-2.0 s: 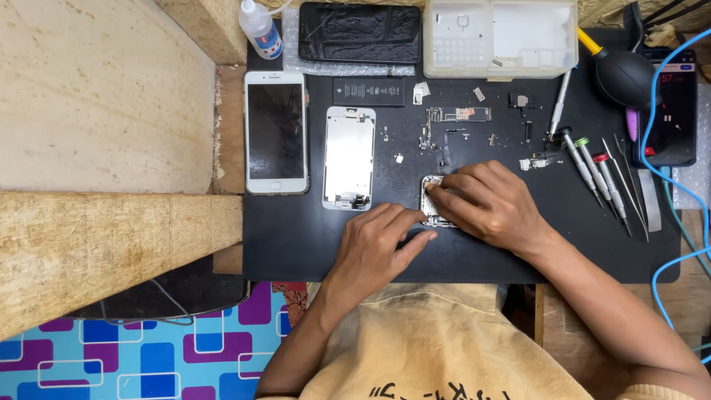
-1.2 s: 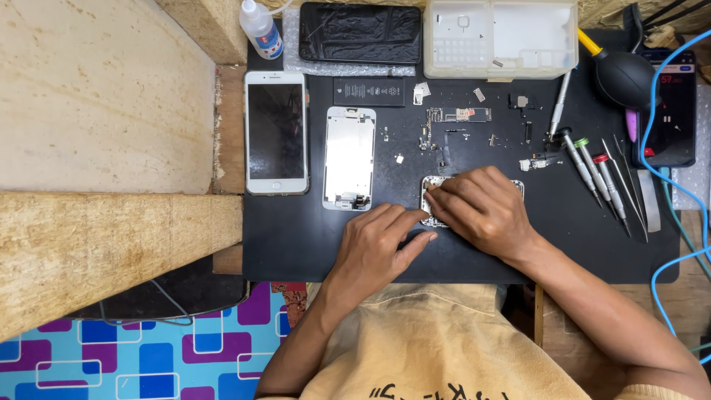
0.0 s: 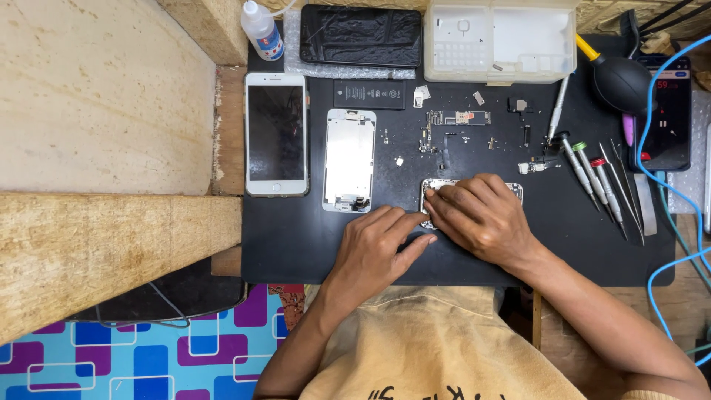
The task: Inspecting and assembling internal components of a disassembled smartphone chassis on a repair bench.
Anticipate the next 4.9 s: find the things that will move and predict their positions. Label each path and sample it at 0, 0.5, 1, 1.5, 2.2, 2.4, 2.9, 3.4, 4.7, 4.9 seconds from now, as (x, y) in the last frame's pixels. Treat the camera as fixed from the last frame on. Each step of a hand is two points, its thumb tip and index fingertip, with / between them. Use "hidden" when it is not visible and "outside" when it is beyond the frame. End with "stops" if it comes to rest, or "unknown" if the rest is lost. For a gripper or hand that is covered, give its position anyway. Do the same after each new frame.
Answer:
left hand: (431, 237)/(428, 220) (431, 232)/(428, 210) (440, 231)/(427, 197) stops

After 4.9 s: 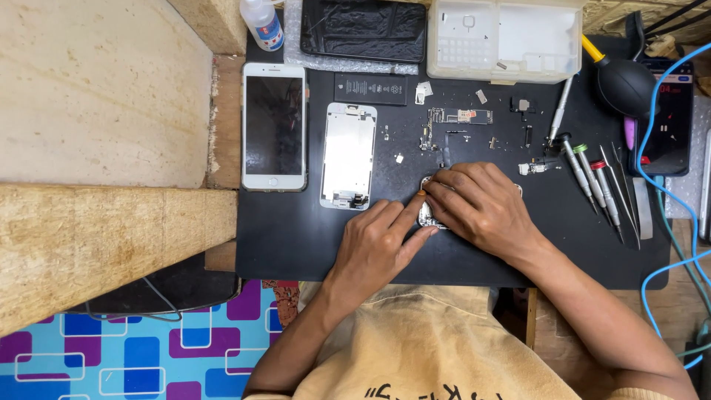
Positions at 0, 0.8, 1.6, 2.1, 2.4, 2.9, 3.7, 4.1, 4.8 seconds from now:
right hand: (428, 192)/(428, 187) (433, 191)/(430, 191) (431, 202)/(430, 197) (431, 200)/(430, 197) (432, 200)/(431, 198) (432, 201)/(432, 201) (430, 196)/(428, 191) stops

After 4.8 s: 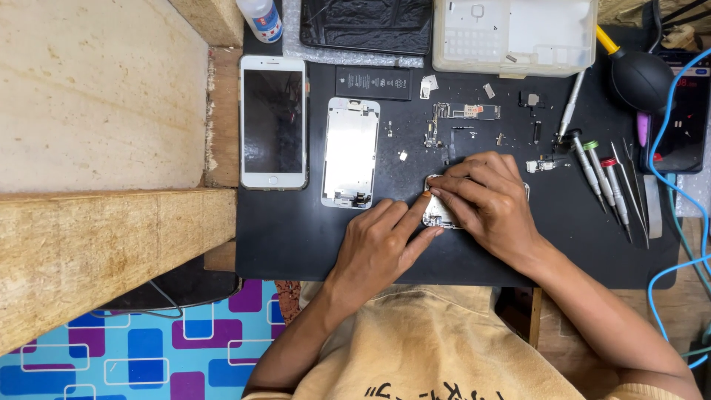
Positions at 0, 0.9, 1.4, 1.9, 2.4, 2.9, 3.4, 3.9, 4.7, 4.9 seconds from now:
tiny metal bracket: hidden hidden hidden hidden hidden hidden hidden hidden (433, 193) (411, 170)
right hand: (435, 186)/(432, 184) (439, 199)/(435, 194) (443, 209)/(433, 194) (442, 209)/(432, 193) (446, 213)/(434, 192) (444, 217)/(432, 191) (446, 217)/(432, 194) (441, 218)/(432, 194) (438, 195)/(440, 197) (418, 171)/(424, 170)

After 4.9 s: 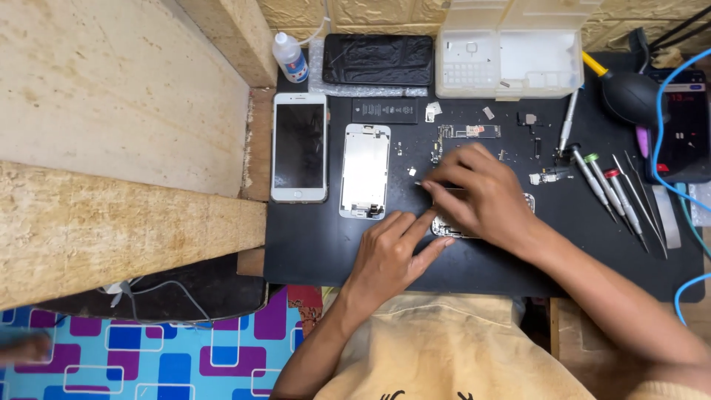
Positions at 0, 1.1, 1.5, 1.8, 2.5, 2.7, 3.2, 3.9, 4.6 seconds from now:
L-shaped phone logic board: (464, 131) (464, 133) (467, 126) (482, 165) (472, 203) stops
tiny metal bracket: (419, 183) (402, 171) stops
left hand: (451, 239)/(437, 211) (448, 241)/(440, 218) (450, 242)/(443, 219) (448, 239)/(440, 215) (449, 241)/(444, 218) (450, 243)/(444, 219) (447, 241)/(443, 221) stops
right hand: (424, 183)/(429, 182) (486, 142)/(486, 132) (486, 137)/(491, 123) (506, 178)/(508, 162) (488, 214)/(495, 203) (488, 210)/(495, 201) (491, 205)/(499, 197) (491, 206)/(496, 198) (493, 212)/(495, 195)

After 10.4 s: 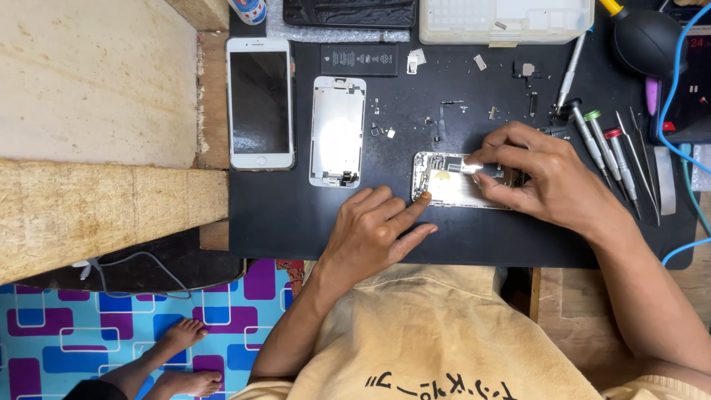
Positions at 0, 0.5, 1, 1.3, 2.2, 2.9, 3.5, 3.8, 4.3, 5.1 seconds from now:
L-shaped phone logic board: (452, 164) (451, 162) (454, 165) (454, 164) (472, 165) (470, 165) (470, 162) (470, 161) (470, 162) (455, 165)
left hand: (437, 225)/(428, 195) (438, 223)/(429, 195) (436, 223)/(430, 197) (436, 223)/(435, 199) (449, 172)/(455, 161) (451, 172)/(452, 159) (451, 170)/(452, 156) (446, 172)/(455, 170) (448, 171)/(456, 168) (436, 233)/(416, 196)
right hand: (477, 181)/(469, 162) (478, 175)/(468, 158) (477, 181)/(477, 172) (478, 173)/(477, 173) (496, 174)/(501, 164) (491, 177)/(499, 162) (491, 173)/(496, 162) (498, 172)/(496, 168) (499, 171)/(495, 168) (466, 188)/(471, 165)

